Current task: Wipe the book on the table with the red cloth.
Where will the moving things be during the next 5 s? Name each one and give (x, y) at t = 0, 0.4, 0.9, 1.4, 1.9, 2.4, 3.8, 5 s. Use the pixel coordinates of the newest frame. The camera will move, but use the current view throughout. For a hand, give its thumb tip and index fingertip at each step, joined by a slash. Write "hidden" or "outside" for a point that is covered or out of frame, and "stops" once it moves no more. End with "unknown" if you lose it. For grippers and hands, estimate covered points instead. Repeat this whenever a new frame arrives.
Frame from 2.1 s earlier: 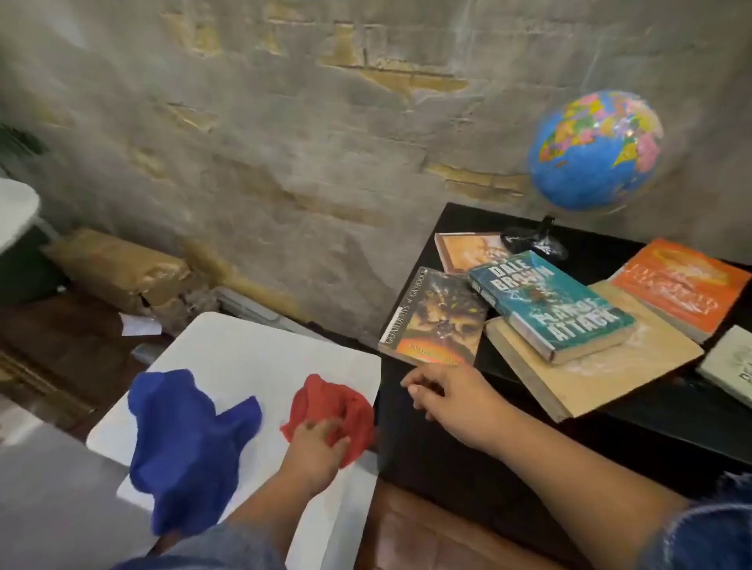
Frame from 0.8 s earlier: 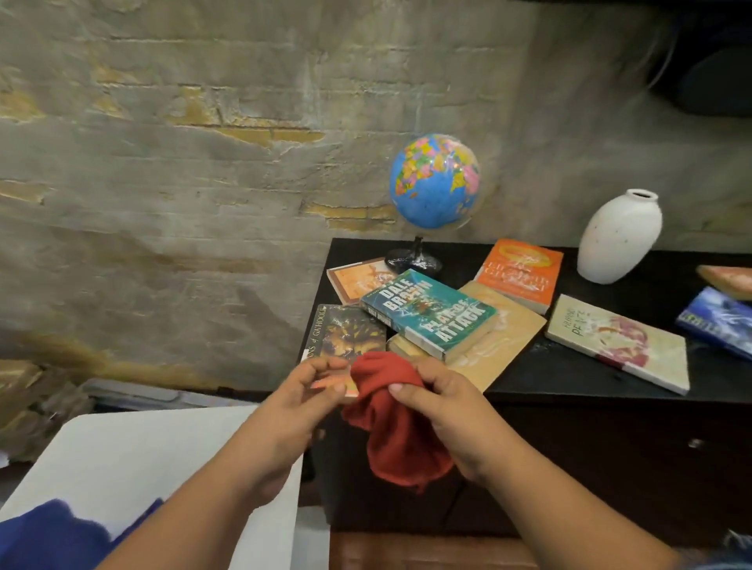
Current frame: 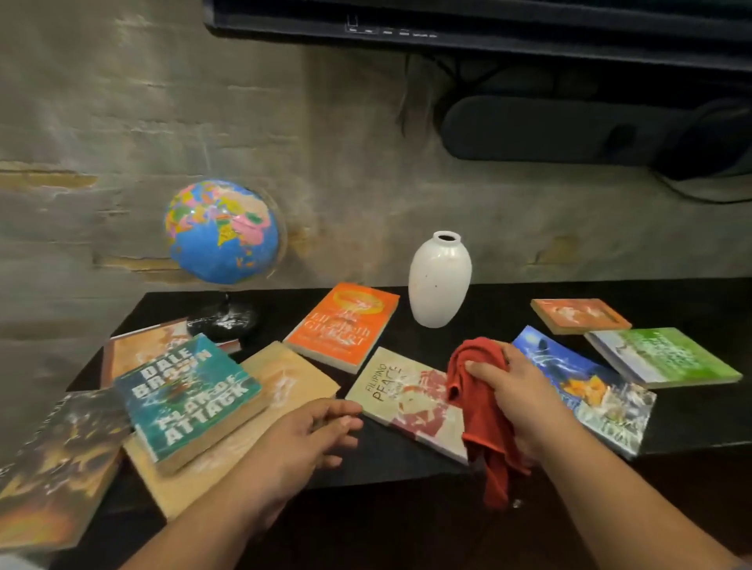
red cloth: (482, 414) (595, 418) (697, 437) (710, 453) (633, 422) (614, 413) (596, 411) (626, 420)
blue World Literature book: (585, 390) (585, 390) (585, 390) (585, 390) (561, 384) stops
left hand: (348, 415)/(362, 407) (419, 388)/(431, 383) (516, 395)/(525, 391) (576, 420)/(565, 391) (571, 444)/(537, 386) stops
right hand: (465, 357)/(474, 343) (570, 370)/(577, 364) (650, 393)/(657, 388) (659, 426)/(647, 419) (606, 395)/(595, 383) (585, 384)/(574, 375) (567, 386)/(552, 376) (587, 401)/(567, 395)

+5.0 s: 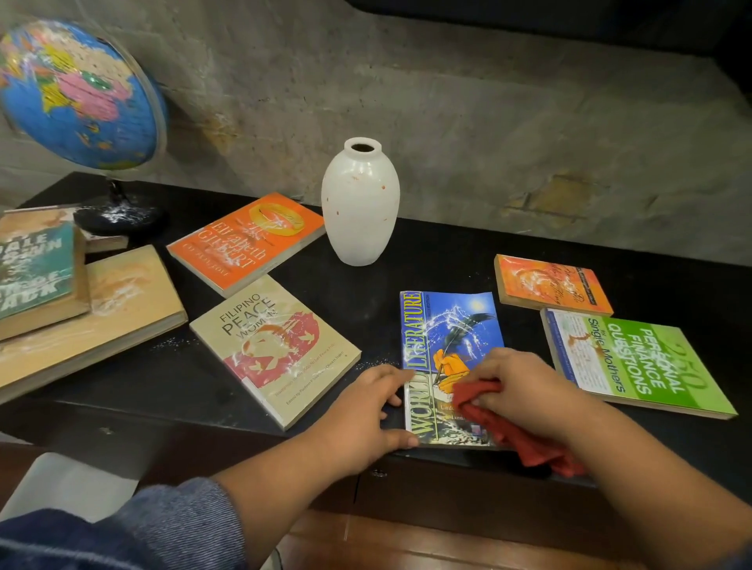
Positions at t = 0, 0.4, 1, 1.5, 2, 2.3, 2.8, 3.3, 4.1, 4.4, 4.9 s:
red cloth: (511, 431) (531, 410) (530, 397) (540, 391) (537, 385) (531, 376) (520, 358) (518, 369) (510, 354) (501, 349) (497, 337)
left hand: (418, 438)/(416, 362) (417, 439)/(419, 369) (425, 430)/(421, 369) (426, 422)/(409, 360) (423, 422)/(410, 364) (420, 421)/(404, 363) (422, 418)/(407, 362) (434, 440)/(405, 361) (430, 439)/(401, 362) stops
right hand: (473, 395)/(456, 381) (496, 358)/(491, 344) (491, 348)/(486, 338) (489, 354)/(474, 342) (489, 350)/(478, 342) (488, 337)/(476, 330) (480, 316)/(471, 310) (480, 342)/(462, 330) (474, 325)/(456, 316) (468, 316)/(450, 310) (466, 307)/(445, 301)

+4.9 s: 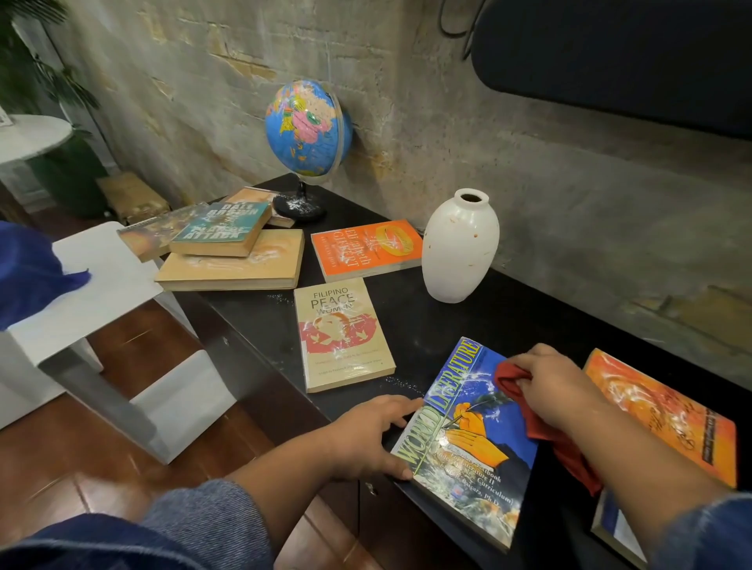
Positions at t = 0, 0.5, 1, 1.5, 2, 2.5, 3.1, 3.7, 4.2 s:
red cloth: (543, 428) (540, 450) (516, 453) (519, 475) (537, 456) (544, 466) (513, 525) (469, 501) (470, 480)
left hand: (410, 472)/(423, 394) (412, 474)/(426, 396) (413, 475)/(425, 397) (411, 473)/(424, 398) (413, 476)/(424, 399) (413, 480)/(426, 400) (410, 474)/(423, 397) (409, 476)/(422, 401) (410, 473)/(429, 408)
right hand: (519, 379)/(502, 364) (513, 403)/(490, 390) (503, 417)/(479, 389) (489, 447)/(468, 412) (508, 416)/(497, 393) (519, 425)/(510, 396) (475, 477)/(464, 443) (440, 463)/(430, 429) (435, 432)/(426, 405)

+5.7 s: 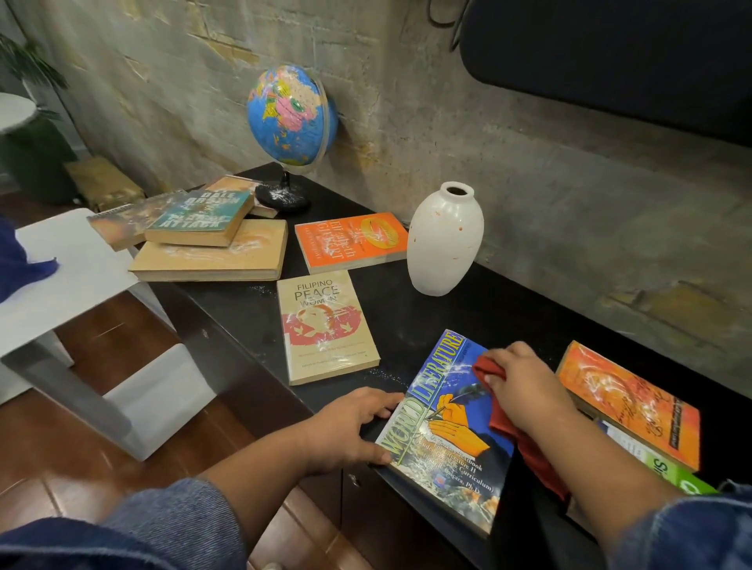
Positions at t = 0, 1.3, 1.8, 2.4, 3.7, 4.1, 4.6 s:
red cloth: (511, 429) (498, 405) (481, 392) (494, 416) (463, 447) (470, 428) (448, 420)
right hand: (484, 372)/(479, 351) (470, 349)/(469, 330) (447, 342)/(444, 321) (458, 364)/(451, 342) (426, 399)/(416, 369) (431, 380)/(424, 353) (422, 375)/(416, 348)

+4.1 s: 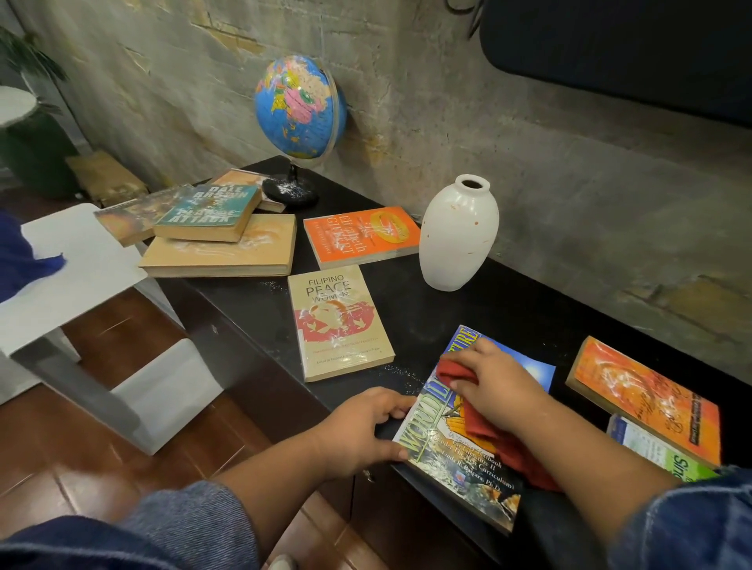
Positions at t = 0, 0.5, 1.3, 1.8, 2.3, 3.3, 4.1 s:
red cloth: (488, 425) (465, 417) (494, 394) (465, 467) (507, 485) (545, 504) (546, 524)
left hand: (407, 451)/(422, 394) (408, 452)/(419, 400) (409, 453)/(408, 418) (410, 457)/(399, 395) (407, 453)/(416, 413) (407, 452)/(413, 409) (427, 445)/(399, 444)
right hand: (447, 376)/(440, 349) (438, 372)/(431, 345) (461, 347)/(455, 322) (424, 423)/(406, 390) (462, 428)/(449, 392) (521, 433)/(521, 410) (516, 436)/(528, 405)

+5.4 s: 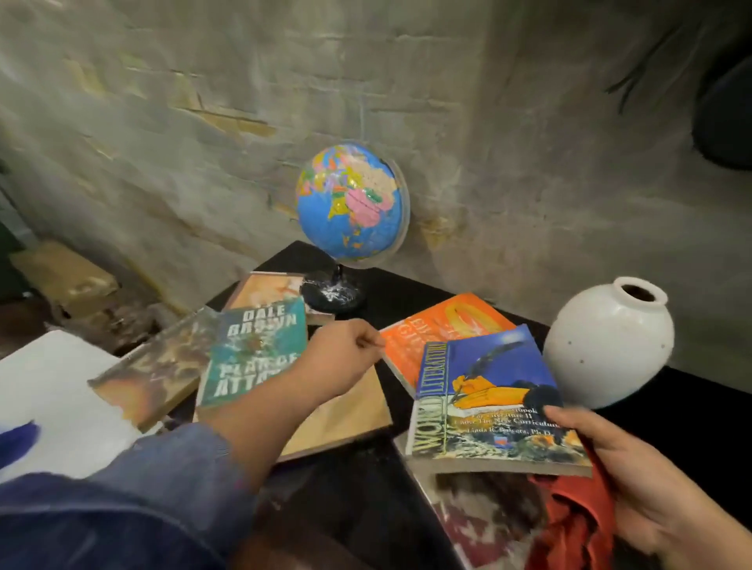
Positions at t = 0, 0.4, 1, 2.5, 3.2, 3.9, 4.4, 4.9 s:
red cloth: (576, 517) hidden hidden (467, 411) (437, 348) (444, 347) (450, 346) (478, 375)
blue World Literature book: (493, 400) hidden hidden (430, 319) (429, 323) stops
orange Elizabeth Gilbert book: (441, 331) hidden hidden (264, 348) (287, 355) (297, 363) (280, 356) (289, 377)

